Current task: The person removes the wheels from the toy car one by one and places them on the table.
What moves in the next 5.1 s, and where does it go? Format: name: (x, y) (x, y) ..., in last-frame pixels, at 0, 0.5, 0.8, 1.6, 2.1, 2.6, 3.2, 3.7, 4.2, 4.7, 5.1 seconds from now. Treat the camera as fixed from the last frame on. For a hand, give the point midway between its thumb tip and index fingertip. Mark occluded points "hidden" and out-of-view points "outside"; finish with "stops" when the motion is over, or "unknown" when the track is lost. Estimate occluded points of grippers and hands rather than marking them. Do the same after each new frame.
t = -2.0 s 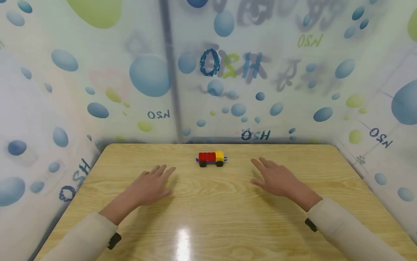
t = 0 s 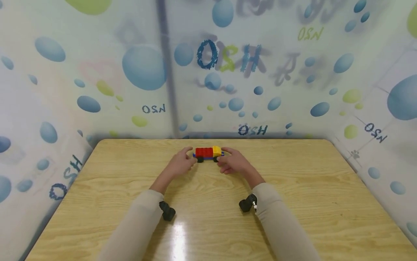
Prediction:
red and yellow toy car: (208, 152) (208, 153) (208, 155) (211, 156) (214, 157) (215, 159) (216, 159) (215, 161) (215, 163) (213, 162) (214, 166)
black toy wheel: (216, 159) (216, 159) (216, 161) (221, 161) (225, 161) stops
black toy wheel: (200, 159) (201, 160) (202, 162) (205, 168) (209, 171) (210, 179) (212, 180) (211, 183) stops
left hand: (191, 153) (195, 153) (196, 156) (202, 160) (210, 160) (216, 166) (218, 165) (217, 166) (217, 166) (215, 168) (214, 165)
right hand: (216, 153) (215, 154) (215, 155) (217, 153) (221, 151) (221, 153) (222, 161) (220, 166) stops

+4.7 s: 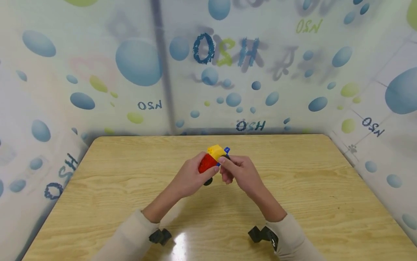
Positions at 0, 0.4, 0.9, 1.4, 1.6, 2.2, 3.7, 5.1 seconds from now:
red and yellow toy car: (211, 159) (212, 163) (211, 167) (210, 167) (209, 167) (203, 162) (202, 167) (205, 166)
black toy wheel: (225, 159) (226, 159) (226, 159) (225, 159) (225, 159) (239, 147) (257, 154) (257, 154)
left hand: (213, 166) (211, 162) (215, 162) (213, 160) (213, 160) (204, 157) (202, 161) (202, 161)
right hand: (216, 165) (219, 167) (220, 167) (219, 166) (220, 166) (231, 155) (252, 155) (229, 169)

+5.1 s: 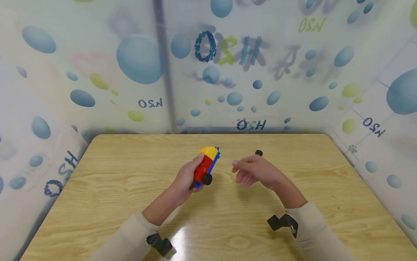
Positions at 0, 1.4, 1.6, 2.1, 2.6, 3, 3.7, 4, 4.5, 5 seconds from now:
red and yellow toy car: (206, 165) (209, 166) (209, 166) (208, 167) (203, 166) (195, 162) (198, 160) (197, 163) stops
black toy wheel: (207, 179) (212, 179) (212, 179) (209, 180) (211, 179) (227, 162) (260, 148) (270, 150) (267, 152) (268, 152)
black toy wheel: hidden hidden hidden hidden hidden hidden (195, 174) (197, 178) (200, 179) (207, 177)
black toy wheel: hidden hidden hidden hidden (198, 154) (193, 153) (186, 151) (184, 158) (185, 161) hidden
left hand: (203, 160) (205, 162) (206, 162) (204, 164) (199, 163) (192, 156) (194, 156) (192, 157) (191, 152) (189, 156)
right hand: (229, 168) (207, 182) (207, 182) (205, 187) (206, 188) (224, 166) (256, 152) (265, 151) stops

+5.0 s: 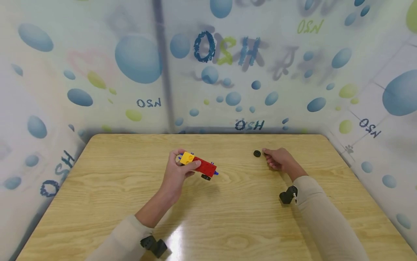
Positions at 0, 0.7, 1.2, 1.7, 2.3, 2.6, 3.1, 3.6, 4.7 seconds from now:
red and yellow toy car: (198, 165) (201, 164) (201, 164) (205, 164) (208, 169) (208, 177) (209, 178) (209, 172) (201, 173)
black toy wheel: (206, 177) (210, 175) (210, 176) (216, 172) (220, 169) (222, 171) (223, 168) (229, 165) (246, 147)
black toy wheel: hidden hidden hidden (196, 174) (201, 182) (207, 193) (211, 194) (208, 187) (203, 188)
left hand: (188, 156) (193, 159) (194, 157) (197, 158) (202, 165) (210, 171) (213, 170) (211, 164) (204, 162)
right hand: (261, 154) (262, 155) (245, 163) (219, 176) (216, 176) (220, 177) (219, 174) (222, 171) (243, 153)

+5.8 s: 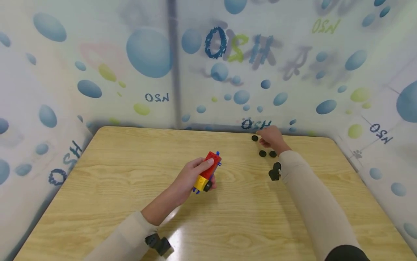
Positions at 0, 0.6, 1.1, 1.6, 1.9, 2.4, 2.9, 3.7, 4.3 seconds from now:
red and yellow toy car: (207, 171) (209, 172) (209, 173) (210, 174) (211, 174) (212, 172) (213, 171) stops
black toy wheel: (255, 138) (253, 139) (253, 141) (251, 147) (254, 150) (255, 153) stops
right hand: (256, 132) (250, 137) (250, 144) (250, 148) (254, 150) (254, 154) (250, 157) (226, 179) (210, 195)

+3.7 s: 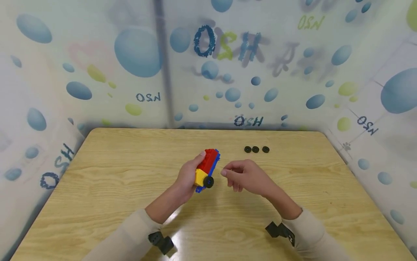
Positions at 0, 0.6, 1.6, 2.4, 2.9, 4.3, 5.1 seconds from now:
black toy wheel: (208, 182) (208, 184) (208, 188) (209, 190) (209, 189) (235, 144) (238, 150)
left hand: (204, 158) (205, 159) (204, 164) (208, 167) (210, 166) (199, 159) (199, 159)
right hand: (218, 175) (202, 192) (200, 195) (202, 198) (202, 197) (230, 146) (235, 147)

